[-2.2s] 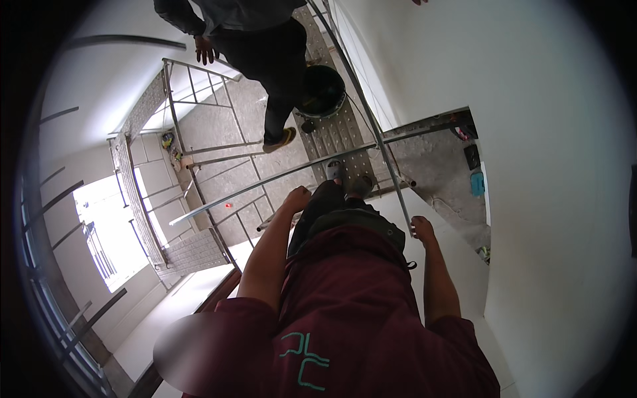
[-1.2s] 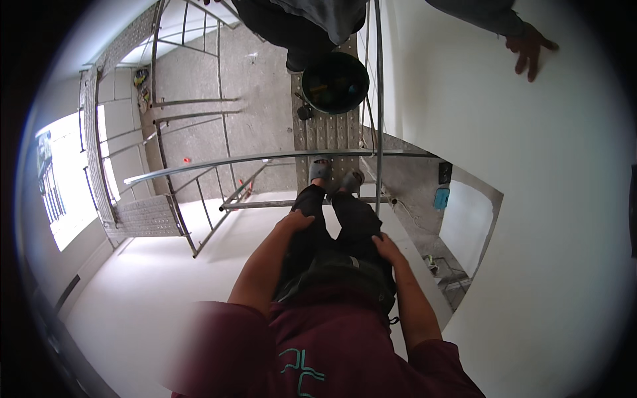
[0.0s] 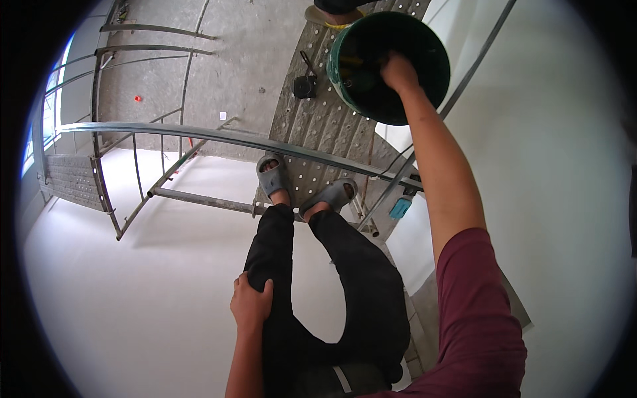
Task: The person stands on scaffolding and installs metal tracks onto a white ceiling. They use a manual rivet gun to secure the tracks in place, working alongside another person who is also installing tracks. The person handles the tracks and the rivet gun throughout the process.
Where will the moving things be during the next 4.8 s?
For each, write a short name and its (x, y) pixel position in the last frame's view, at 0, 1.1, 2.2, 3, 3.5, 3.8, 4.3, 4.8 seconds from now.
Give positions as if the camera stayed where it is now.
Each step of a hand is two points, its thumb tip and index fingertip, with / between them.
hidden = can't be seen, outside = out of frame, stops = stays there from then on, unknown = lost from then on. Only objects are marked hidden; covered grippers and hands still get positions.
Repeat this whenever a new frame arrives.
long metal track: (485, 50) (485, 50) (485, 50) (485, 50) (485, 50) (485, 50) (485, 50) (460, 103)
yellow-handled tin snips: hidden (359, 60) (393, 324) (315, 340) (298, 348) (302, 337) (310, 323) (314, 306)
left hand: (268, 283)/(245, 275) (258, 267)/(235, 260) (301, 218)/(274, 204) (307, 184)/(291, 152) (411, 284)/(416, 260) (395, 284)/(403, 260) (408, 267)/(413, 242) (424, 285)/(443, 274)
right hand: (385, 61)/(386, 57) (389, 50)/(387, 36) (402, 325)/(387, 322) (313, 339)/(307, 336) (297, 352)/(294, 342) (305, 338)/(301, 327) (310, 317)/(308, 309) (304, 310)/(300, 307)

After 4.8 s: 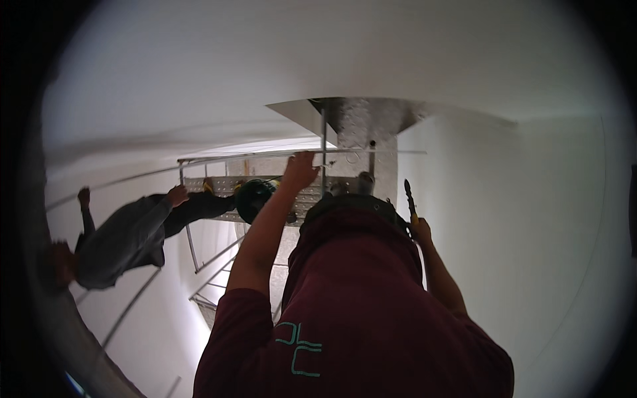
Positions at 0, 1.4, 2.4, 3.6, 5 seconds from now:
long metal track: (257, 155) (253, 150) (229, 163) (241, 162) (232, 157)
yellow-handled tin snips: (412, 211) (409, 230) (411, 188) stops
left hand: (319, 170)/(312, 154) (279, 148)/(270, 147) (272, 161)/(268, 159) (270, 160)/(261, 160) (261, 159)/(252, 160)
right hand: (405, 224)/(415, 222) (398, 242)/(400, 246) (402, 200)/(402, 201) (403, 205)/(404, 208) (404, 200)/(406, 205)

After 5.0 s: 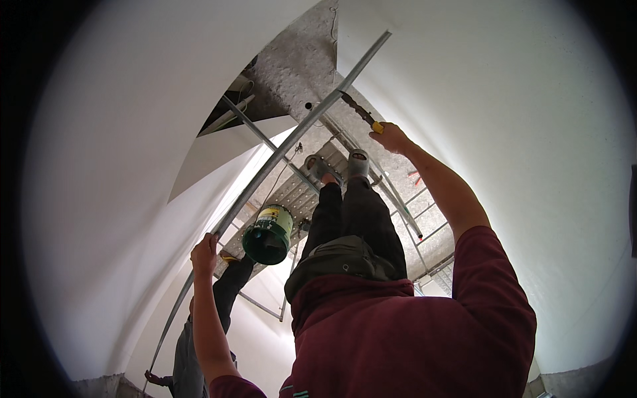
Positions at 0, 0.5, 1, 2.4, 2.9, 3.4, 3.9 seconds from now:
long metal track: (216, 234) (217, 238) (227, 236) (212, 266) (119, 271) (99, 236) (74, 230)
yellow-handled tin snips: (370, 120) (406, 96) (392, 69) (491, 107) (498, 66) (501, 20) outside
left hand: (215, 236)/(211, 243) (212, 244)/(209, 250) (218, 251)/(216, 259) (208, 272)/(203, 277) (132, 256)/(98, 238) (98, 207)/(81, 186) (100, 222)/(91, 211)
right hand: (369, 135)/(377, 136) (390, 106)/(392, 110) (371, 68)/(369, 70) (466, 84)/(478, 82) unknown

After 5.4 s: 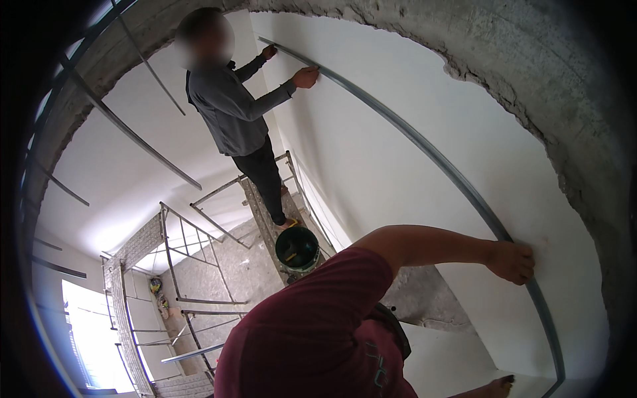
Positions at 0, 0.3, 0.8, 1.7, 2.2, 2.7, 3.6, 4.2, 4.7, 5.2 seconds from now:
long metal track: (463, 182) (468, 186) (483, 191) (484, 204) stops
yellow-handled tin snips: (506, 384) (448, 387) (419, 390) (420, 371) (388, 317) (307, 245) (289, 240) hidden hidden hidden
teal and black rivet gun: hidden hidden hidden hidden hidden hidden (312, 252) (352, 259) (394, 326) outside
left hand: (520, 280)/(526, 278) (519, 280)/(526, 278) (526, 281)/(531, 280) (476, 310)/(490, 295) (319, 299)/(314, 297) (336, 328)/(323, 322) (308, 298)/(316, 305) (322, 220)/(326, 227) (320, 302)/(320, 302) (333, 311)/(338, 312)
right hand: (512, 387)/(504, 389) (451, 382)/(447, 383) (414, 380)/(416, 379) (409, 380)/(411, 379) (391, 335)/(394, 337) (312, 255)/(314, 253) (322, 253)/(328, 251) (379, 269)/(385, 266) (388, 341)/(400, 341) outside

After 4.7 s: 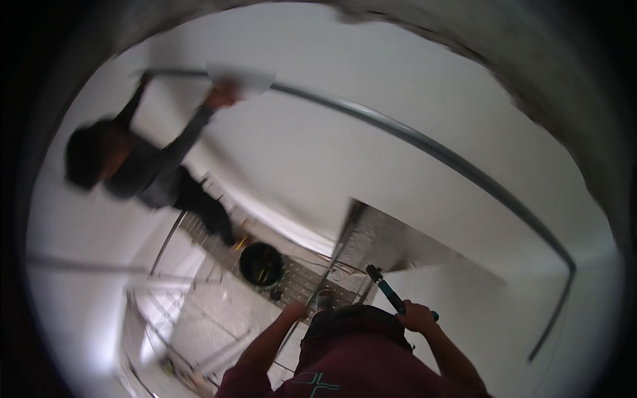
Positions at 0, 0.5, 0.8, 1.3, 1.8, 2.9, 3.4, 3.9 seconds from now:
teal and black rivet gun: (396, 300) (424, 370) (403, 381) (378, 385) (349, 390) (440, 376) (453, 365) (450, 373)
left hand: (316, 314)/(316, 313) (333, 316)/(337, 314) (340, 307)/(342, 309) (365, 313)/(367, 315) (366, 316)/(370, 318) (481, 312)/(481, 316) (483, 298)/(483, 302) (481, 312)/(480, 314)
right hand: (400, 317)/(410, 311) (417, 372)/(417, 379) (399, 379)/(395, 388) (372, 384)/(362, 390) (344, 388)/(332, 392) outside outside/(451, 390) outside/(449, 394)

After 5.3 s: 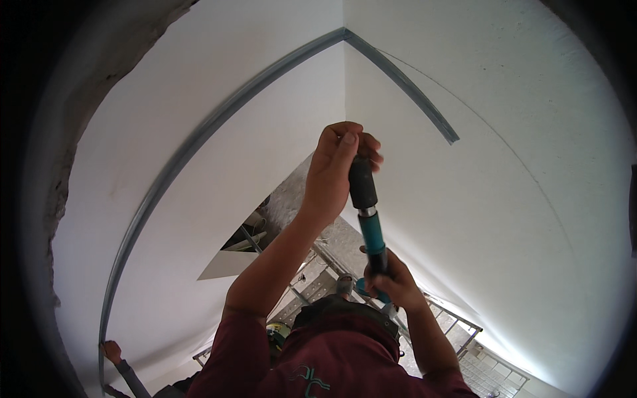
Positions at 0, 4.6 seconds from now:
teal and black rivet gun: (371, 231) (408, 93)
left hand: (350, 134)/(363, 130) (288, 54)/(286, 50)
right hand: (374, 280)/(366, 251) (440, 170)/(435, 101)

